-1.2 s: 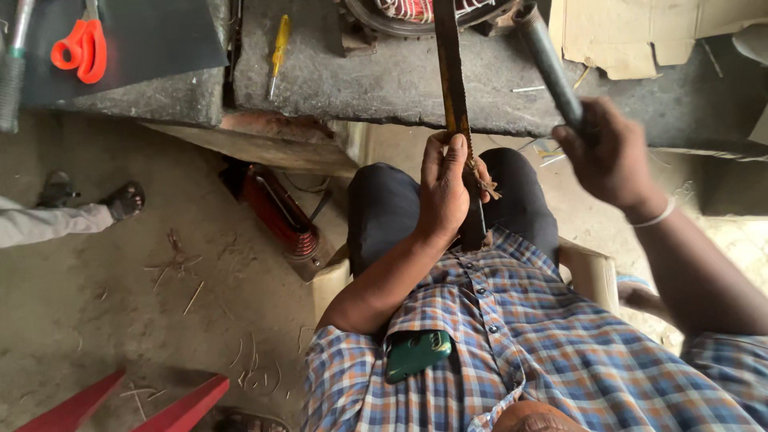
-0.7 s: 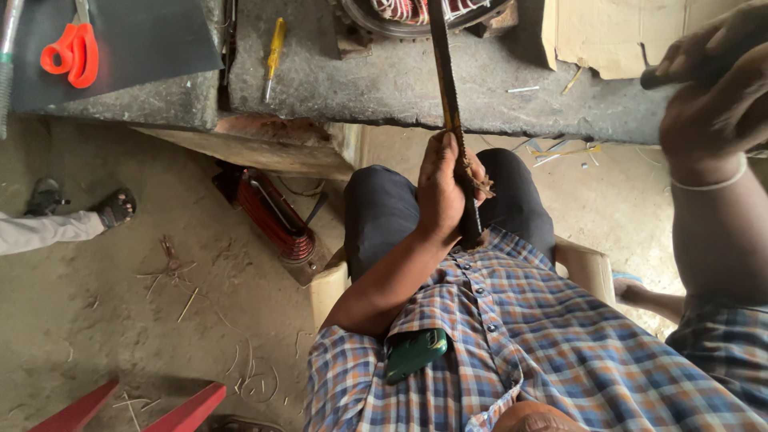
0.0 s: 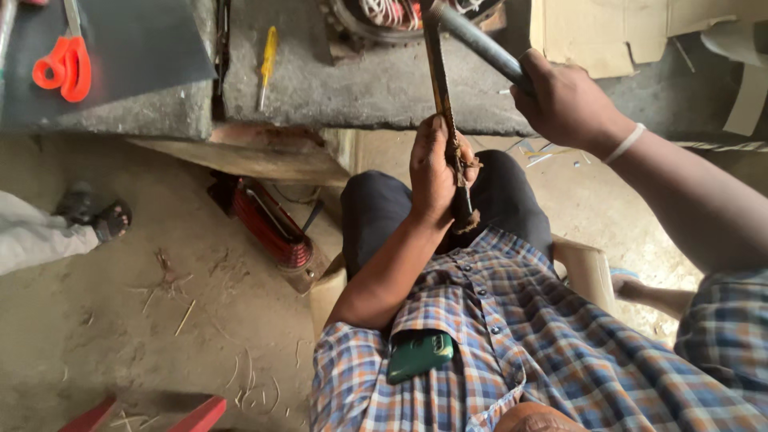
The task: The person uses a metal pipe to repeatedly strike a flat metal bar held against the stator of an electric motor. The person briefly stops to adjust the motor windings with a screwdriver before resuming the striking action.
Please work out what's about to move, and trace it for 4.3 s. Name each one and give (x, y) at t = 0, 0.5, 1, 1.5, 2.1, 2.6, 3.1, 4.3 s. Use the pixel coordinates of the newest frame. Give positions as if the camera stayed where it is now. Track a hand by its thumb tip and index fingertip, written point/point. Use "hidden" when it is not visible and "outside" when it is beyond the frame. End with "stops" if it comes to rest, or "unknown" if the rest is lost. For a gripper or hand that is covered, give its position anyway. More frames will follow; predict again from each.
grey metal pipe: (500, 60) (512, 59) (600, 38) (595, 31) (578, 33) (522, 60) (538, 37) (495, 47)
flat black and yellow metal bar: (442, 98) (443, 77) (445, 77) (470, 96) (454, 90) (449, 95) (440, 101) (452, 110)
left hand: (434, 119)/(451, 129) (436, 95)/(453, 105) (436, 82)/(453, 91) (469, 118)/(480, 121) (456, 108)/(469, 111) (445, 111)/(464, 118) (436, 124)/(458, 130) (451, 141)/(466, 144)
right hand: (516, 90)/(532, 75) (527, 88)/(546, 79) (540, 73)/(555, 64) (575, 71)/(597, 68) (572, 81)/(599, 74) (560, 86)/(575, 81) (577, 65)/(587, 57) (530, 79)/(548, 67)

